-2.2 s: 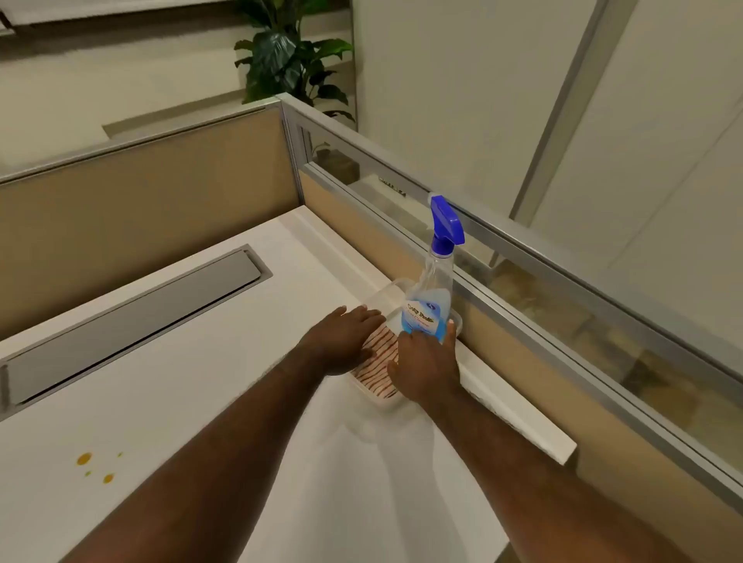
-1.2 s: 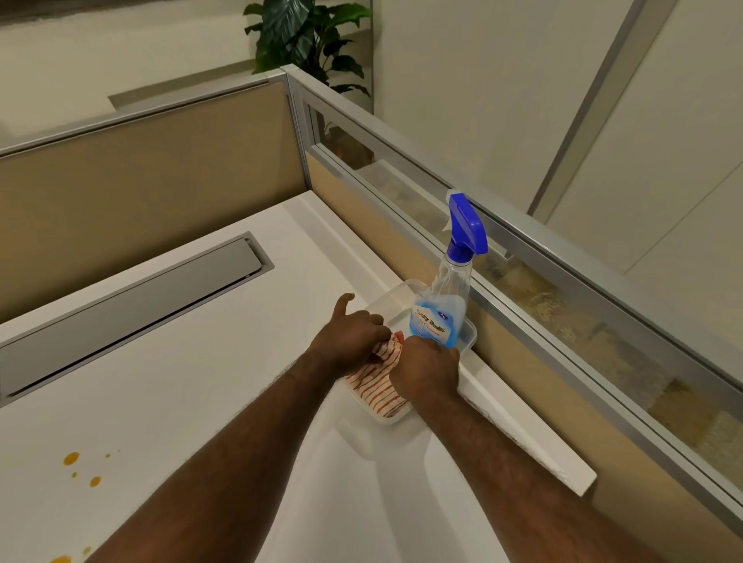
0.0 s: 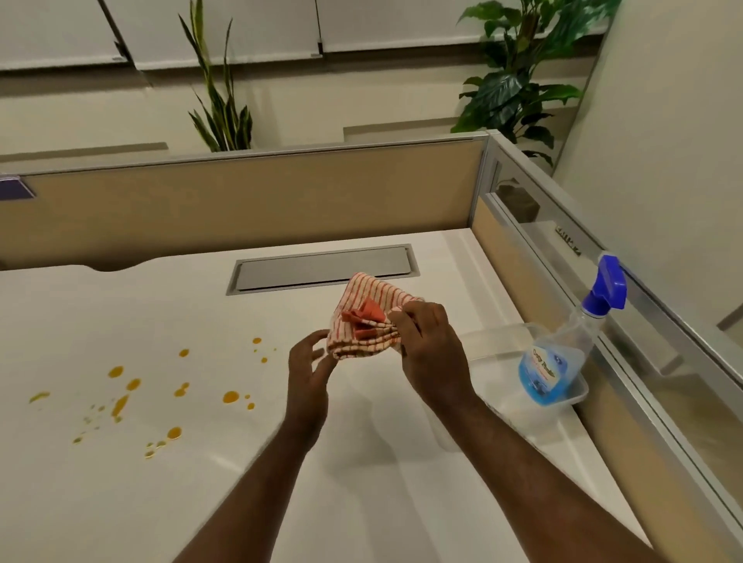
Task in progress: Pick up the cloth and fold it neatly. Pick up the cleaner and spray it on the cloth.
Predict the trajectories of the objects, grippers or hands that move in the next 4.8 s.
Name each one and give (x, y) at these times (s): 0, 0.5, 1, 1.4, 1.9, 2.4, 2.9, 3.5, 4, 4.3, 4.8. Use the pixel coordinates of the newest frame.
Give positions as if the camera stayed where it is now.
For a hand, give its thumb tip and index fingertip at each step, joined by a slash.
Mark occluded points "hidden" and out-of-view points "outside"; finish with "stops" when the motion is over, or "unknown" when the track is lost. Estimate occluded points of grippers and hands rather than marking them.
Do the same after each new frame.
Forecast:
red and white striped cloth: (369, 316) (340, 357) (331, 359) (326, 361) (317, 350) (317, 316) (318, 311) (316, 309) (324, 306) (328, 299) (318, 284)
blue cleaner spray bottle: (569, 346) (569, 346) (569, 346) (569, 346) (569, 346) (569, 346) (569, 346) (564, 343) (559, 343) (547, 321) (413, 351)
left hand: (339, 347)/(334, 332) (324, 339)/(331, 333) (312, 335)/(324, 331) (326, 342)/(327, 323) (301, 304)/(324, 305) (298, 298)/(308, 298) (294, 290)/(308, 283) (284, 284)/(300, 286) (292, 283)/(307, 280) (294, 272)/(310, 272) (286, 260)/(304, 260)
right hand: (395, 335)/(396, 310) (352, 396)/(353, 335) (325, 342)/(328, 283) (312, 304)/(329, 271) (282, 336)/(305, 286) (385, 318)/(417, 289) (552, 306)/(614, 303) (569, 290)/(598, 286) (571, 285)/(579, 292) (540, 248)/(554, 257) (375, 288)/(389, 274)

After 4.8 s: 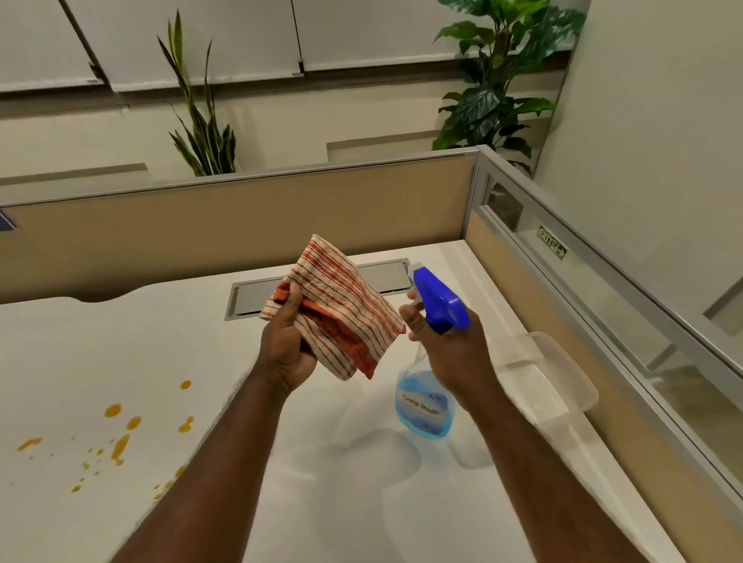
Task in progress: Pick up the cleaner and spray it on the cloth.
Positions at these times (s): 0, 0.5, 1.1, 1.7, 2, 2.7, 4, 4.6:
red and white striped cloth: (334, 308) (318, 310) (305, 317) (302, 312) (301, 310) (296, 311) (284, 333) (276, 347)
blue cleaner spray bottle: (432, 369) (401, 390) (381, 413) (375, 407) (382, 411) (381, 411) (393, 377) (397, 379)
left hand: (302, 286)/(318, 285) (287, 293)/(301, 290) (277, 300)/(295, 298) (273, 294)/(290, 293) (272, 293)/(289, 291) (265, 294)/(282, 294) (247, 317)/(267, 313) (234, 331)/(258, 325)
right hand: (403, 312)/(411, 297) (357, 339)/(375, 315) (328, 349)/(347, 322) (322, 340)/(343, 319) (330, 340)/(352, 321) (330, 342)/(350, 322) (370, 322)/(389, 320) (376, 347)/(422, 332)

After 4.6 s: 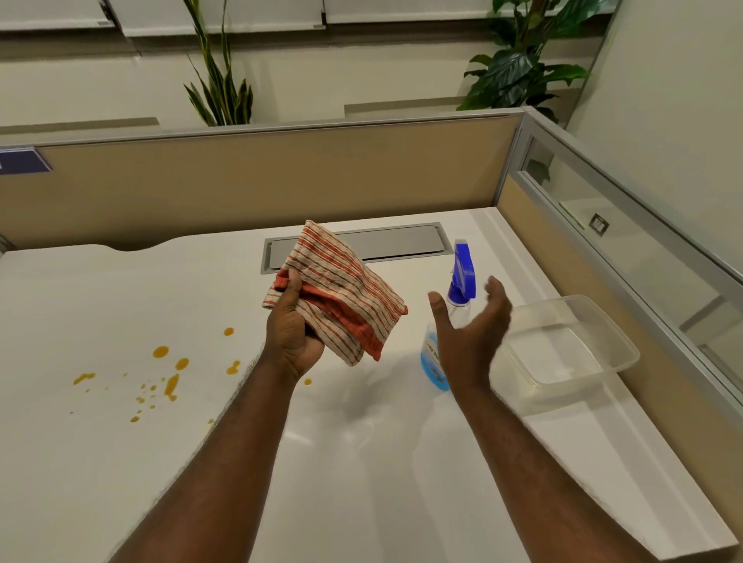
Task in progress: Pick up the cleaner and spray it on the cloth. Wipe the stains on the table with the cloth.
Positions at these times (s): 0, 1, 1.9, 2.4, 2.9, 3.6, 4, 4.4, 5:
red and white striped cloth: (338, 291) (312, 440) (342, 387) (335, 393) (359, 371) (299, 358) (301, 357) (305, 356) (300, 348)
left hand: (301, 272)/(318, 270) (257, 384)/(272, 370) (195, 491)/(150, 437) (191, 484)/(157, 438) (192, 479)/(160, 436) (187, 474)/(156, 436) stops
right hand: (440, 294)/(482, 283) (339, 397)/(322, 391) (303, 387)/(318, 364) (298, 406)/(300, 370) (332, 358)/(340, 333) (273, 357)/(281, 331) (275, 353)/(279, 329) (272, 354)/(276, 331) (270, 346)/(268, 326)

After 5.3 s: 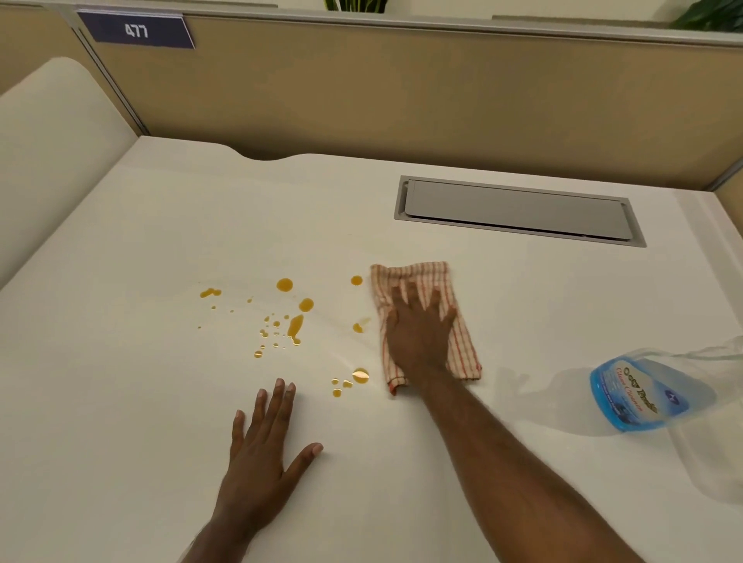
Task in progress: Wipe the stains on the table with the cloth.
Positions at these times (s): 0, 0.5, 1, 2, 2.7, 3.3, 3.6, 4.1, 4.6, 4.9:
red and white striped cloth: (423, 324) (446, 325) (443, 323) (237, 301) (421, 344) (359, 366) (297, 352) (427, 373) (364, 416) (281, 339)
left hand: (314, 442)/(284, 385) (269, 424)/(246, 369) (197, 397)/(176, 349) (166, 403)/(140, 354) (189, 402)/(169, 351) (201, 420)/(174, 364) (204, 437)/(166, 378) (205, 446)/(164, 386) (193, 450)/(161, 381) (180, 457)/(158, 385)
right hand: (398, 311)/(401, 286) (407, 322)/(424, 296) (413, 304)/(422, 292) (212, 312)/(209, 299) (394, 332)/(397, 313) (322, 376)/(326, 357) (265, 364)/(267, 335) (400, 367)/(409, 345) (328, 410)/(335, 387) (253, 330)/(262, 314)

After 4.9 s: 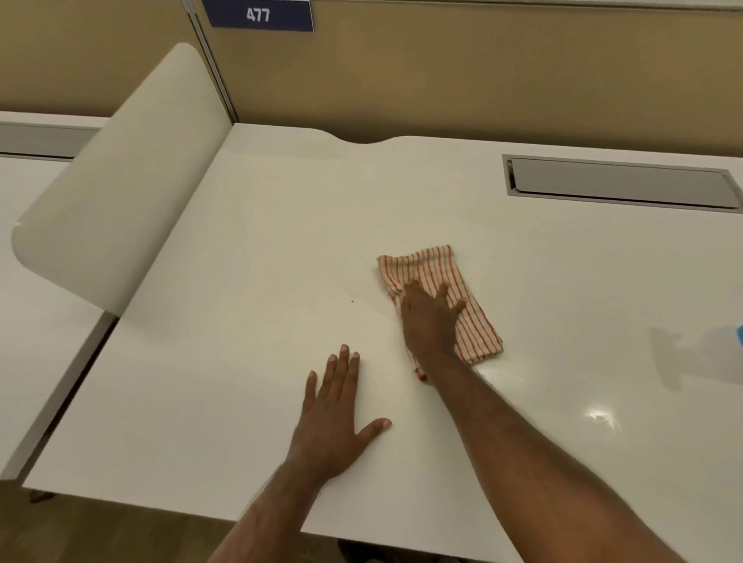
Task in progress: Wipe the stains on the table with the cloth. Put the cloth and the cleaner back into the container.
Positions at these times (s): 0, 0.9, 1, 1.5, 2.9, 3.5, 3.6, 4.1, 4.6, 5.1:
red and white striped cloth: (438, 309) (386, 313) (402, 328) (502, 364) (478, 357) (607, 397) (550, 386) (352, 336) (653, 452) outside
left hand: (387, 415)/(349, 352) (356, 397)/(303, 344) (355, 395)/(304, 342) (407, 400)/(362, 340) (356, 419)/(329, 357) (359, 419)/(329, 355) (357, 418)/(327, 355) (298, 366)/(284, 320) (611, 428)/(615, 393) outside
right hand: (412, 301)/(412, 287) (365, 337)/(354, 325) (380, 350)/(366, 338) (476, 369)/(466, 350) (454, 358)/(453, 326) (557, 378)/(564, 351) (511, 374)/(516, 344) (372, 322)/(361, 301) (716, 431)/(712, 394) outside

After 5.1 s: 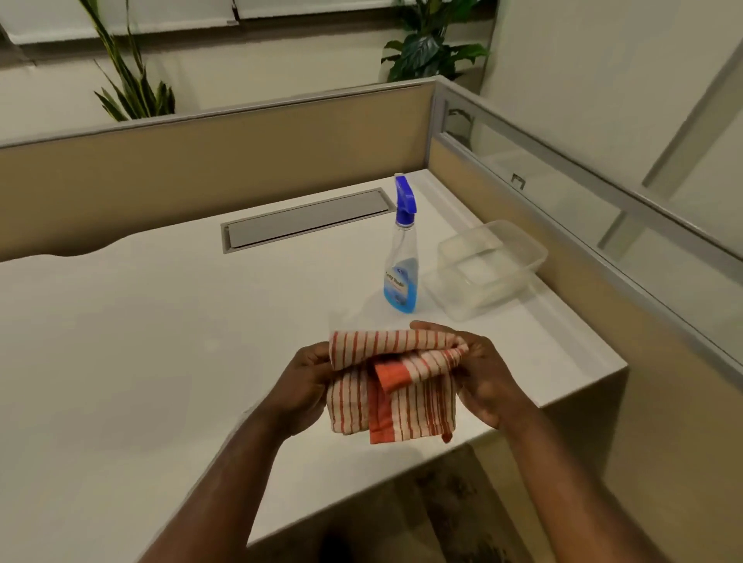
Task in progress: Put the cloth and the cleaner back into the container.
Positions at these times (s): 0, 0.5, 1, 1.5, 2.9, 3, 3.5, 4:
red and white striped cloth: (392, 384) (473, 265) (530, 169) (550, 172) (514, 215) (522, 199) (519, 208) (519, 208)
blue cleaner spray bottle: (402, 255) (402, 255) (402, 255) (402, 255) (402, 255) (402, 255) (396, 244) (456, 199)
left hand: (352, 358)/(376, 352) (438, 318)/(431, 304) (484, 223)/(481, 215) (474, 229)/(480, 221) (483, 270)/(460, 253) (482, 271)/(463, 259) (421, 325)/(375, 304) (427, 330)/(380, 302)
right hand: (435, 348)/(417, 339) (480, 310)/(485, 290) (499, 255)/(503, 237) (511, 217)/(507, 208) (479, 251)/(487, 241) (469, 235)/(474, 223) (390, 260)/(404, 250) (449, 207)/(465, 198)

